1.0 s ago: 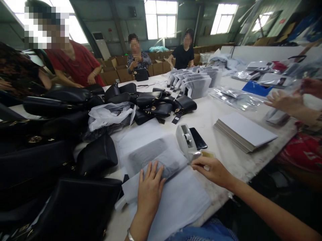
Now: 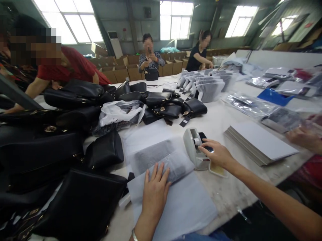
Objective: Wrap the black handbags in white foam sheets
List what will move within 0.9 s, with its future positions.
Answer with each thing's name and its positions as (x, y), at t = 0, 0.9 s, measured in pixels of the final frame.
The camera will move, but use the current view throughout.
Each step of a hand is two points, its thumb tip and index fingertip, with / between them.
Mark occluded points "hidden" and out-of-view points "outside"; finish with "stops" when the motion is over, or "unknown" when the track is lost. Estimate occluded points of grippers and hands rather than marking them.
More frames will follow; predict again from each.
right hand: (199, 147)/(199, 147) (205, 167)/(204, 168)

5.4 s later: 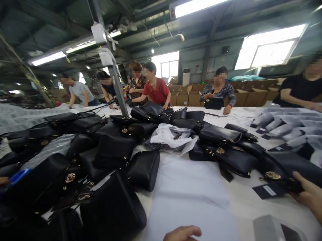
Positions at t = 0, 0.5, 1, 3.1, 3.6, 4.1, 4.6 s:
black handbag with gold charm: hidden hidden (169, 104) (134, 122) stops
black leather handbag: (113, 208) (113, 208) (113, 208) outside outside outside outside

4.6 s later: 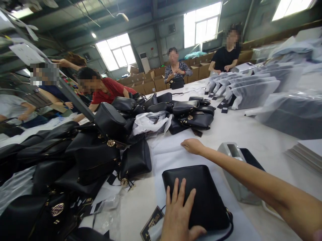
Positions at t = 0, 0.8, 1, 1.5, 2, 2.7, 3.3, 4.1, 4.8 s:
black leather handbag: (196, 197) (195, 197) (195, 197) (195, 197) (195, 197) (188, 185) stops
white foam sheet: (181, 155) (187, 158) (186, 157) (186, 156) (192, 163) (195, 157) (189, 170) (193, 207) (197, 212)
left hand: (209, 239)/(196, 189) (173, 158)/(175, 151) (175, 149)/(174, 140) (176, 148)/(175, 139) (173, 177)/(178, 172) (173, 158)/(176, 156) (181, 191)/(185, 187) (194, 204)/(190, 182) (194, 199)/(189, 182)
right hand: (183, 146)/(181, 147) (184, 146)/(185, 144) (184, 148)/(184, 145) (183, 145)/(183, 144) (212, 176)/(202, 164) (206, 184)/(202, 176) (218, 206)/(207, 193) outside (229, 233)/(227, 233)

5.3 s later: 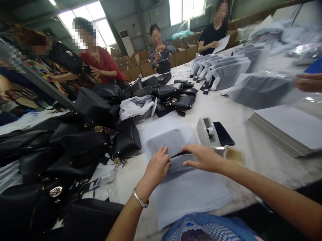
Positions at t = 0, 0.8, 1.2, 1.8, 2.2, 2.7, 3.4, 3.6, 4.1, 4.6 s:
white foam sheet: (170, 151) (168, 147) (167, 143) (169, 146) (168, 144) (167, 150) (169, 151) (169, 149) (170, 148) (168, 146)
left hand: (170, 163)/(170, 163) (163, 153)/(162, 153) (160, 156)/(164, 156) (171, 169)/(165, 155) (162, 168)/(162, 154) (157, 169)/(161, 152) (160, 173)/(163, 155) (157, 167)/(160, 157) (151, 151)/(149, 150) (172, 159)/(175, 150)
right hand: (183, 163)/(182, 153) (177, 147)/(178, 147) (191, 166)/(184, 167) (199, 175)/(192, 179) (193, 165)/(188, 167) (175, 144)/(175, 145) (175, 144)/(176, 145) (175, 144)/(176, 144) (174, 142)/(175, 143) (179, 136)/(176, 134)

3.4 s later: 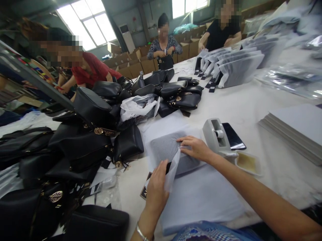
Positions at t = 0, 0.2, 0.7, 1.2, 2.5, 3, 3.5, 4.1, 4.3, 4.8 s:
left hand: (165, 181)/(168, 161) (161, 174)/(165, 163) (155, 157)/(153, 154) (178, 165)/(181, 155) stops
right hand: (181, 149)/(182, 149) (180, 149)/(182, 149) (179, 147)/(181, 147) (185, 140)/(182, 138) (235, 165)/(232, 166) (192, 151)/(193, 154) (182, 138)/(182, 130) (228, 146)/(226, 149) (235, 149)/(232, 149) (233, 161)/(231, 160)

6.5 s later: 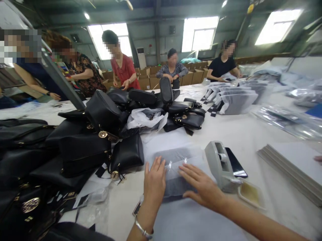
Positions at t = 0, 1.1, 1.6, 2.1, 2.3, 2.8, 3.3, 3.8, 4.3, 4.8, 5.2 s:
black leather handbag: (174, 171) (196, 127) hidden hidden hidden hidden hidden hidden hidden hidden hidden
black leather handbag: (80, 233) (80, 233) (80, 233) (80, 233) (80, 233) outside (144, 191) (179, 209) (184, 196) (181, 185) (181, 182)
white foam sheet: (174, 171) (194, 128) hidden hidden hidden hidden hidden hidden hidden hidden hidden
left hand: (164, 169)/(168, 160) (173, 144)/(171, 136) (142, 167)/(141, 161) (110, 183)/(104, 173) (68, 237)/(63, 220) outside outside outside/(141, 220) outside/(165, 206) (155, 215)/(152, 200) (166, 186)/(157, 170)
right hand: (184, 192)/(178, 173) (205, 135)/(199, 126) unknown

